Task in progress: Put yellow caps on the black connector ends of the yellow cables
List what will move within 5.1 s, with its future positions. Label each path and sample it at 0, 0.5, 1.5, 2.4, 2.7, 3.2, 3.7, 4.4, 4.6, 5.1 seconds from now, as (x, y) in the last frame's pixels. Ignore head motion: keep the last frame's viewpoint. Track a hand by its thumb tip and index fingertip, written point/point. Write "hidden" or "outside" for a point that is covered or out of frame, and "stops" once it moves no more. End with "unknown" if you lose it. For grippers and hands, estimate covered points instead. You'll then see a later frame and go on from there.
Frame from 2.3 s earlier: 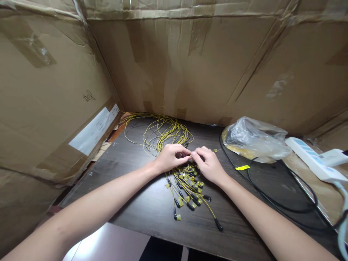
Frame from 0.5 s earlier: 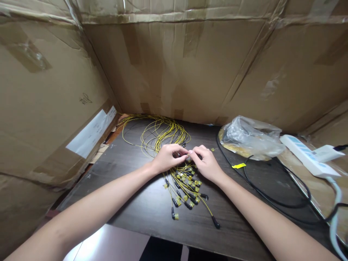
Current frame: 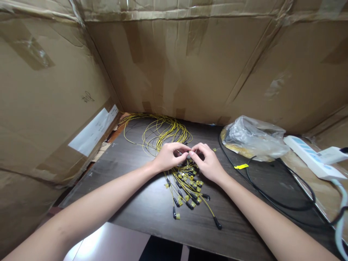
left hand: (189, 154)/(192, 150) (187, 154)/(188, 152) (186, 148)/(187, 141) (183, 149)/(189, 144) (183, 153)/(190, 149) (184, 154)/(194, 143) (185, 156)/(197, 144) (186, 153)/(195, 145) (187, 154)/(193, 150) (186, 152)/(186, 150)
right hand: (190, 152)/(191, 156) (189, 155)/(191, 155) (189, 156)/(184, 152) (187, 157)/(183, 155) (187, 158)/(183, 155) (187, 157)/(187, 155) (186, 161)/(188, 160) (188, 156)/(190, 158) (191, 155)/(192, 157) (212, 147)/(207, 147)

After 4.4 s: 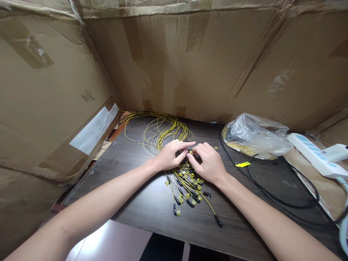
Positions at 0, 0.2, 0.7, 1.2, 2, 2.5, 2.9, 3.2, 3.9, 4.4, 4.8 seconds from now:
yellow cable with black connector: (179, 154) (179, 152) (179, 152) (179, 157) (188, 157) (189, 158) (186, 156) (184, 152) (180, 150) stops
small yellow cap: hidden hidden hidden (216, 157) (210, 151) (205, 147) (205, 148) (199, 148) (194, 150) stops
left hand: (187, 151)/(196, 143) (188, 152)/(194, 148) (187, 150)/(187, 148) (188, 152)/(189, 157) (195, 159)/(195, 155) (197, 161)/(196, 159) (192, 157)/(193, 155) (193, 151)/(194, 150) (190, 149)/(192, 147) (192, 149)/(194, 147) (192, 150)/(194, 149)
right hand: (189, 154)/(191, 156) (192, 153)/(192, 155) (213, 145)/(208, 145) (225, 138)/(223, 142) (213, 152)/(213, 153) (206, 145)/(203, 148) (207, 145)/(205, 150) (199, 147)/(199, 150) (193, 151)/(195, 151) stops

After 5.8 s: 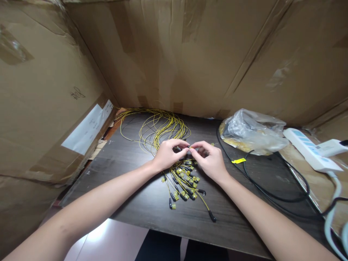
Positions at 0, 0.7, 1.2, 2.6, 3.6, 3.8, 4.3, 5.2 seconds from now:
right hand: (191, 149)/(191, 150) (191, 148)/(190, 149) (192, 150)/(190, 150) (213, 152)/(210, 151) (220, 147)/(211, 146) (216, 152)/(206, 154) (201, 150)/(195, 148) (192, 151)/(191, 151)

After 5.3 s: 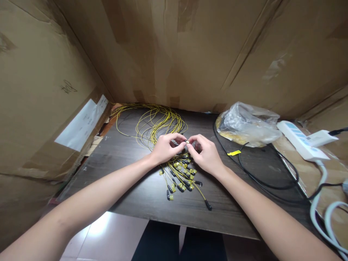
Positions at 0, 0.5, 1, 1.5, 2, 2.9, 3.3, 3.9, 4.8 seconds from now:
right hand: (188, 145)/(188, 145) (189, 143)/(189, 149) (188, 143)/(186, 144) (189, 142)/(187, 146) (188, 143)/(190, 151) (188, 143)/(188, 147) (187, 144)/(188, 148) (188, 143)/(193, 154) (188, 144)/(190, 151)

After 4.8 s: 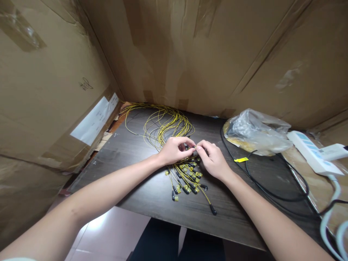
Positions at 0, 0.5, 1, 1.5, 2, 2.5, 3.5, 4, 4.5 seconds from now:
left hand: (195, 150)/(195, 148) (194, 150)/(194, 148) (193, 150)/(193, 148) (193, 147)/(195, 145) (194, 150)/(195, 148) (194, 148)/(192, 137) (192, 149)/(197, 139) (193, 149)/(197, 135) (193, 149)/(198, 136)
right hand: (197, 146)/(197, 153) (196, 146)/(196, 152) (196, 148)/(196, 151) (196, 149)/(195, 145) (197, 146)/(198, 155) (197, 148)/(191, 142) (194, 151)/(192, 147) (195, 151)/(189, 146) (197, 150)/(193, 147)

